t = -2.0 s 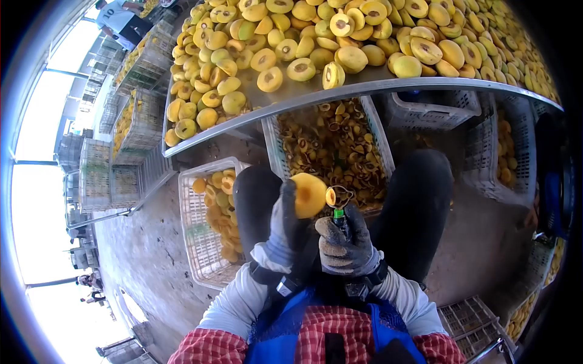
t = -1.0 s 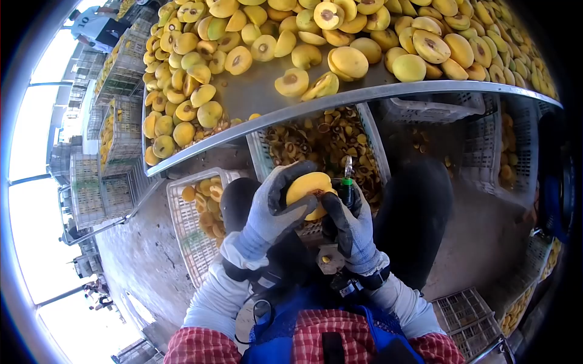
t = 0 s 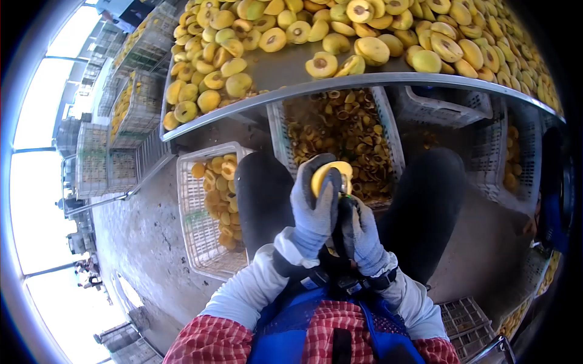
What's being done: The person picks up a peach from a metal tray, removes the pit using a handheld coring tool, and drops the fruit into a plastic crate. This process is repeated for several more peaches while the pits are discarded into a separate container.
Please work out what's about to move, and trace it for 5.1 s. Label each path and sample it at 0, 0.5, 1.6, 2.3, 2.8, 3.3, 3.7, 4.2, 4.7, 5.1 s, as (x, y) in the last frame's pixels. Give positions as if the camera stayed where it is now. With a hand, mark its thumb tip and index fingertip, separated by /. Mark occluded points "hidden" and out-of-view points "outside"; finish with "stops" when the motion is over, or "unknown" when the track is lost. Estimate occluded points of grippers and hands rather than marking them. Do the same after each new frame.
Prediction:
coring tool with green collar: (344, 198) (344, 202) (351, 197) (342, 211) (332, 220) (343, 206) (351, 184) (341, 170) (342, 194) (344, 201)
yellow peach half: (332, 179) (329, 182) (335, 184) (338, 189) (336, 200) (196, 181) hidden hidden hidden hidden
yellow peach half: (239, 85) (239, 85) (239, 85) (239, 85) (239, 85) (239, 85) (243, 79) (328, 155) (327, 175) (327, 181)
left hand: (331, 176)/(327, 159) (335, 175)/(330, 162) (336, 179)/(329, 159) (351, 181)/(350, 169) (331, 181)/(343, 183) (215, 175)/(203, 171) (251, 86)/(236, 68) (317, 141)/(324, 133) (323, 168)/(325, 158) (328, 179)/(324, 163)
right hand: (343, 209)/(336, 198) (342, 207)/(332, 203) (344, 209)/(343, 194) (354, 202)/(342, 229) (344, 211)/(331, 240) (355, 198)/(337, 224) (360, 180)/(341, 204) (338, 179)/(339, 170) (335, 200)/(329, 196) (335, 215)/(334, 198)

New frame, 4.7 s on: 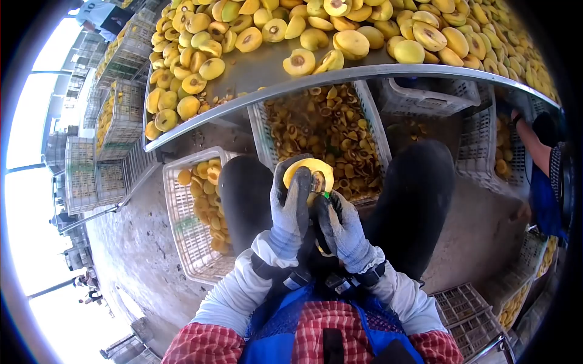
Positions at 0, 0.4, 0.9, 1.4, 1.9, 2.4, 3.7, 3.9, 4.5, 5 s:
coring tool with green collar: (326, 196) (328, 204) (330, 214) (321, 218) (337, 215) (336, 176) (294, 212) (291, 216) (293, 215) (299, 214)
yellow peach half: (309, 177) (310, 185) (328, 187) (325, 192) (196, 192) hidden hidden hidden hidden hidden
yellow peach half: (211, 68) (211, 68) (211, 68) (211, 68) (211, 68) (214, 67) (288, 192) (290, 191) (299, 191) (290, 187)
left hand: (303, 172)/(305, 161) (309, 184)/(304, 167) (329, 182)/(332, 172) (310, 180)/(320, 175) (197, 192)/(191, 188) (229, 73)/(215, 55) (272, 188)/(282, 171) (282, 188)/(285, 174) (272, 184)/(293, 176) (262, 180)/(277, 175)
right hand: (319, 203)/(313, 199) (320, 219)/(318, 201) (339, 207)/(325, 236) (332, 208)/(319, 242) (347, 203)/(329, 236) (341, 176)/(326, 198) (295, 219)/(284, 229) (298, 210)/(284, 235) (302, 207)/(292, 241) (312, 199)/(295, 239)

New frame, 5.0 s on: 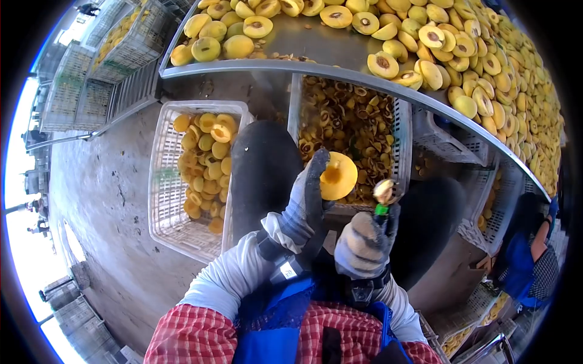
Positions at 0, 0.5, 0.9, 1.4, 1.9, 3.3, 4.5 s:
coring tool with green collar: (381, 210) (353, 192) (347, 185) (346, 186) hidden (387, 162) (460, 137)
yellow peach half: (334, 176) (191, 189) hidden hidden hidden hidden hidden
left hand: (323, 159)/(330, 159) (204, 188)/(197, 187) (214, 158)/(198, 158) (204, 147)/(202, 162) (215, 155)/(205, 159) (263, 139)/(258, 103) (436, 49)/(432, 30)
right hand: (392, 200)/(375, 235) (365, 188)/(344, 198) (352, 182)/(337, 196) (350, 181)/(344, 198) (351, 180)/(340, 195) (388, 167)/(370, 180) (461, 140)/(454, 142)

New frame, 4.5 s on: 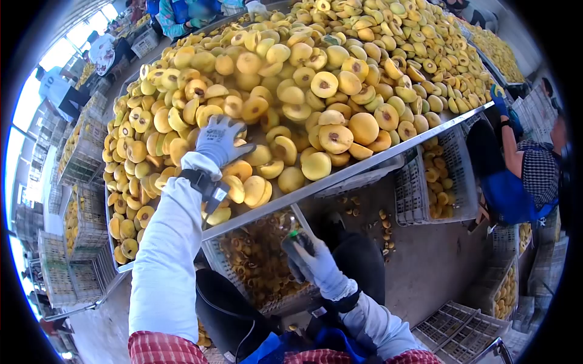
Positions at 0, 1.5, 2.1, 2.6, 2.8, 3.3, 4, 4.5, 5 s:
coring tool with green collar: (294, 235) (282, 284) (268, 307) (267, 312) (271, 307) (275, 304) (273, 315) (273, 320) (269, 325)
large yellow peach half: hidden (256, 295) (250, 296) (247, 306) (249, 306) (257, 300) (265, 303) stops
left hand: (250, 147)/(241, 127) (255, 296)/(246, 275) (243, 299)/(235, 286) (245, 312)/(229, 295) (252, 310)/(234, 293) (259, 302)/(245, 288) (262, 300)/(264, 287) (274, 302)/(265, 288) (268, 301)/(266, 292)
right hand: (293, 239)/(292, 243) (271, 299)/(269, 284) (266, 315)/(269, 311) (265, 321)/(267, 312) (268, 320)/(267, 309) (270, 317)/(270, 308) (275, 310)/(274, 329) (279, 311)/(274, 333) (276, 314)/(273, 337)

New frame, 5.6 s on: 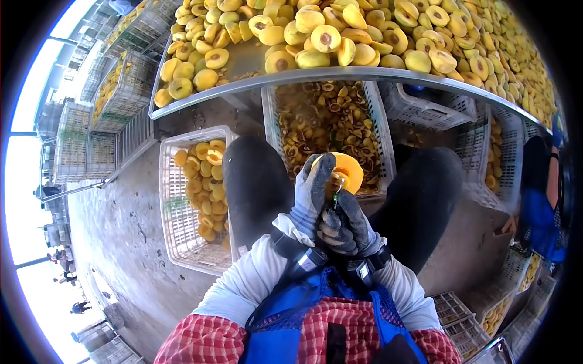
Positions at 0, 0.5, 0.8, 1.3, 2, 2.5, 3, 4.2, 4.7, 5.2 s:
coring tool with green collar: (336, 197) (335, 203) (342, 207) (335, 194) (344, 164) (356, 159) (349, 156) (362, 163) (358, 175) (355, 180)
large yellow peach half: (340, 175) (343, 178) (313, 169) (261, 167) (285, 128) (188, 145) hidden hidden hidden hidden
yellow peach half: (281, 62) (281, 62) (281, 62) (281, 62) (281, 62) (281, 62) (281, 59) (349, 141) (357, 154) (220, 142)
left hand: (328, 160)/(335, 159) (325, 162)/(337, 161) (291, 156)/(309, 155) (242, 158)/(266, 153) (276, 124)/(261, 103) (189, 142)/(176, 129) (288, 60)/(271, 49) (345, 130)/(343, 122) (358, 144)/(359, 136) (230, 145)/(220, 136)
right hand: (347, 189)/(334, 224) (347, 194)/(334, 225) (354, 195)/(342, 231) (346, 183)/(327, 214) (353, 161)/(332, 181) (360, 158)/(342, 177) (354, 154)/(338, 171) (359, 173)/(360, 162) (365, 177)/(344, 193) (365, 176)/(354, 198)

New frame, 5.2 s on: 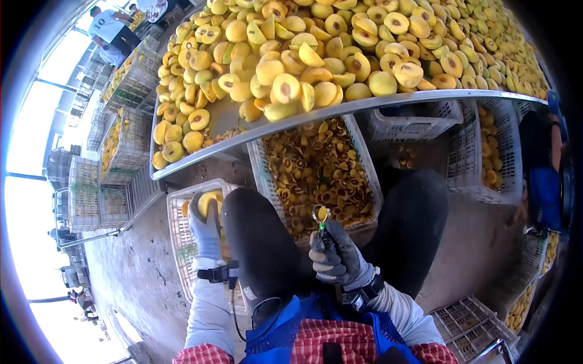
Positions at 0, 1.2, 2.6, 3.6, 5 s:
coring tool with green collar: (322, 227) (318, 210) (320, 205) (342, 197) (324, 224)
yellow peach half: (285, 88) (309, 196) hidden hidden hidden
yellow peach half: (281, 110) (281, 110) (278, 105) (310, 208) (313, 209)
left hand: (218, 205)/(209, 197) (289, 182)/(304, 180) (286, 110)/(263, 92) (311, 211)/(311, 195) (309, 195)/(316, 183)
right hand: (333, 221)/(321, 245) (320, 218)/(327, 205) (328, 203)/(314, 224) (327, 217)/(326, 201) (319, 234)/(311, 232)

